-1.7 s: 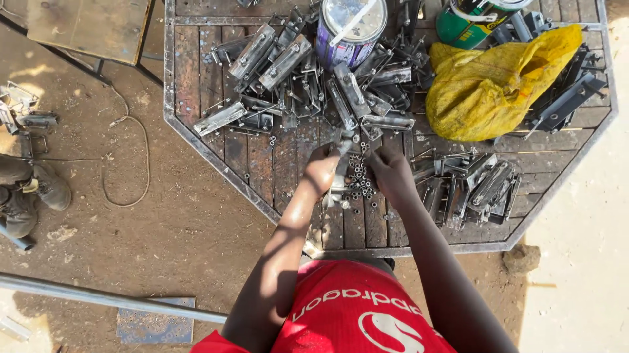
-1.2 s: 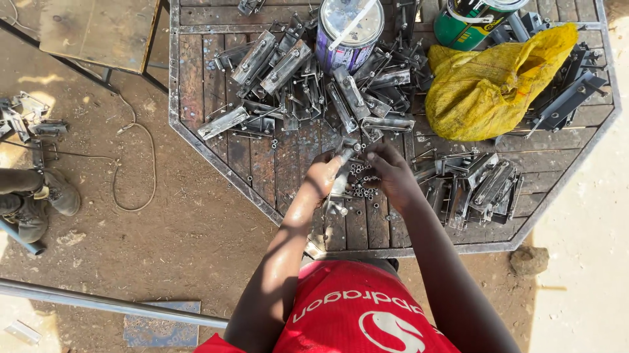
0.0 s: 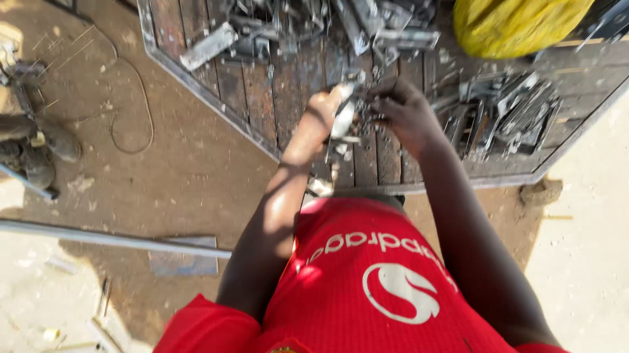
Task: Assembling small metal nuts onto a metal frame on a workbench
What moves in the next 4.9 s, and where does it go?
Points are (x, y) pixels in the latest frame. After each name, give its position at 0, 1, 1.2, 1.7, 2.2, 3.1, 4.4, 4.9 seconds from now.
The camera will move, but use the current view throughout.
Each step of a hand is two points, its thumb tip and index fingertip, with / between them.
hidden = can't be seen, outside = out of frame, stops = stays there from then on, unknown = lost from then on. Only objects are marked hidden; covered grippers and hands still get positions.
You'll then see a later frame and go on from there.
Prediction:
left hand: (356, 78)/(350, 91) (353, 88)/(357, 114) (355, 89)/(354, 118) (360, 94)/(358, 117) (358, 94)/(357, 119) (358, 93)/(356, 113) (374, 107)/(359, 122) (375, 104)/(363, 118)
right hand: (377, 99)/(375, 92) (372, 109)/(379, 99) (386, 86)/(377, 92) (383, 106)/(384, 104) (386, 99)/(389, 96) (388, 117)/(395, 106) (385, 102)/(392, 107) (382, 111)/(394, 88)

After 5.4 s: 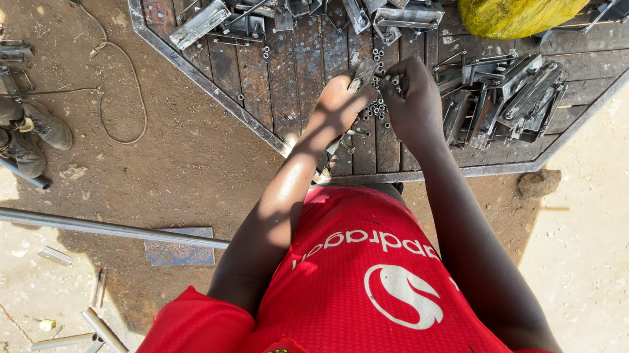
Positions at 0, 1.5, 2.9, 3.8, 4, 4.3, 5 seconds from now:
steel bracket with bolts: (354, 98) (355, 98) (357, 100) (346, 104) (342, 105) (339, 101) (333, 97)
left hand: (376, 87)/(371, 95) (375, 91)/(367, 102) (388, 93)/(371, 86) (346, 82)/(354, 95) (342, 74)/(349, 88) (337, 74)/(340, 86) (329, 66)/(328, 81)
right hand: (386, 84)/(393, 78) (390, 78)/(395, 93) (387, 90)/(393, 79) (367, 108)/(374, 104) (367, 131)/(374, 112) (360, 132)/(364, 120) (359, 131)/(358, 112)

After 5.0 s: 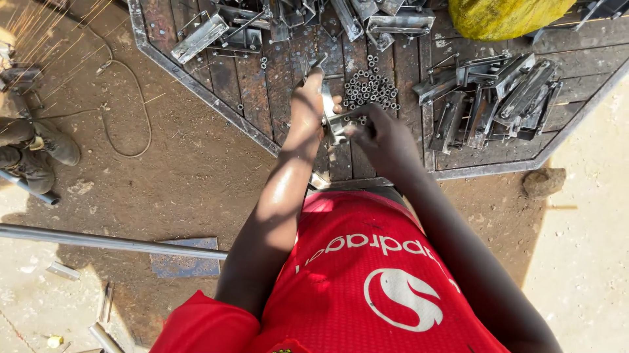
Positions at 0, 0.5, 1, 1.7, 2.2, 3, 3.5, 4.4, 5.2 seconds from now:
steel bracket with bolts: (328, 102) (331, 105) (328, 109) (324, 114) (314, 122) (341, 127) (407, 130) (566, 90) (567, 96)
left hand: (322, 72)/(323, 87) (330, 70)/(329, 84) (331, 74)/(331, 89) (319, 78)/(318, 89) (305, 85)/(303, 99) (354, 115)/(339, 117) (426, 111)/(413, 116) (570, 110)/(555, 100) (425, 92)/(420, 90)
right hand: (355, 134)/(353, 115) (355, 125)/(350, 116) (350, 135)/(345, 124) (350, 126)/(343, 121) (352, 122)/(349, 125) (352, 132)/(360, 115) (416, 155)/(429, 125) (569, 101)/(579, 96) (441, 12)/(436, 23)

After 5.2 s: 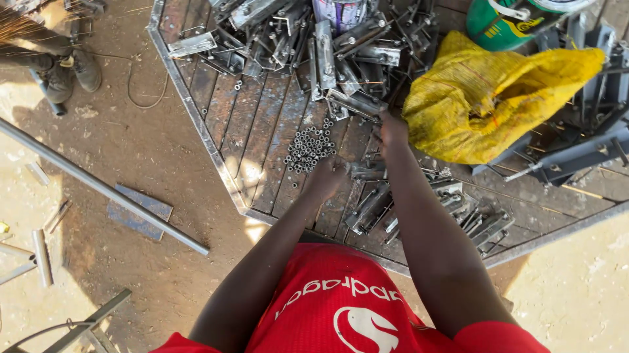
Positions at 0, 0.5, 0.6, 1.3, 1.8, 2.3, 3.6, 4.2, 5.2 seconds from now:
steel bracket with bolts: (356, 105) (342, 132) (336, 153) (324, 156) (285, 134) (276, 134) (286, 158) (275, 168) (275, 159)
left hand: (342, 168)/(345, 164) (322, 146)/(326, 147) (320, 133)/(333, 147) (298, 145)/(309, 141) (277, 125)/(285, 121) (266, 129)/(273, 127) (270, 141)/(277, 130) (254, 158)/(262, 149) (262, 156)/(274, 159)
right hand: (381, 108)/(383, 114) (355, 154)/(359, 158) (343, 171)/(351, 176) (337, 195)/(334, 187) (300, 180)/(284, 161) (280, 177)/(270, 166) (311, 171)/(299, 166) (305, 176)/(294, 171) (284, 211)/(284, 195)

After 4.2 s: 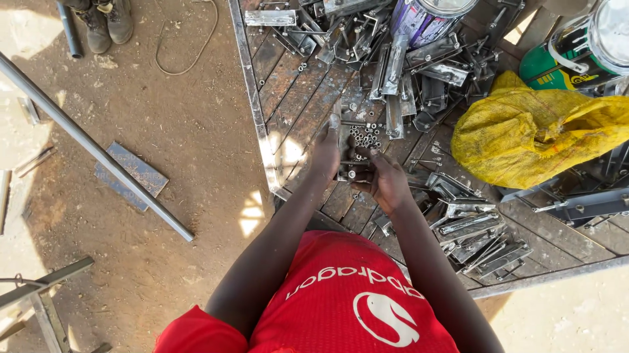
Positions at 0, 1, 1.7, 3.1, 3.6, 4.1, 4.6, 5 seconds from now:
steel bracket with bolts: (341, 143) (325, 143) (332, 145) stops
left hand: (339, 123)/(338, 120) (320, 133)/(328, 140) (323, 136)/(330, 141) stops
right hand: (372, 156)/(359, 150) (356, 181)/(358, 166) (356, 171)/(352, 161) (352, 180)/(355, 172) (354, 188)/(348, 179) (351, 179)/(359, 174) (352, 187)/(349, 177) (352, 182)/(355, 178)

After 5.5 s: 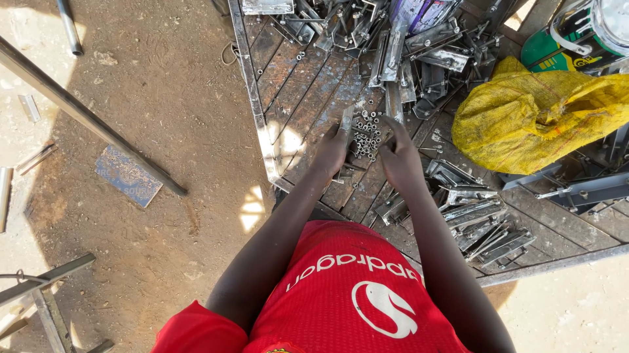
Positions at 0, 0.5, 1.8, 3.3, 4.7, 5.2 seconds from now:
steel bracket with bolts: (344, 139) (342, 138) (348, 143) (353, 142) stops
left hand: (344, 125)/(353, 132) (344, 125)/(353, 131) (344, 122)/(346, 123) (355, 130)/(356, 132) (354, 138)/(353, 130) (359, 138)/(357, 133)
right hand: (383, 149)/(380, 122) (384, 149)/(372, 141) (384, 142)/(376, 129) (385, 137)/(383, 120) (381, 133)/(381, 136) (376, 137)/(380, 124)

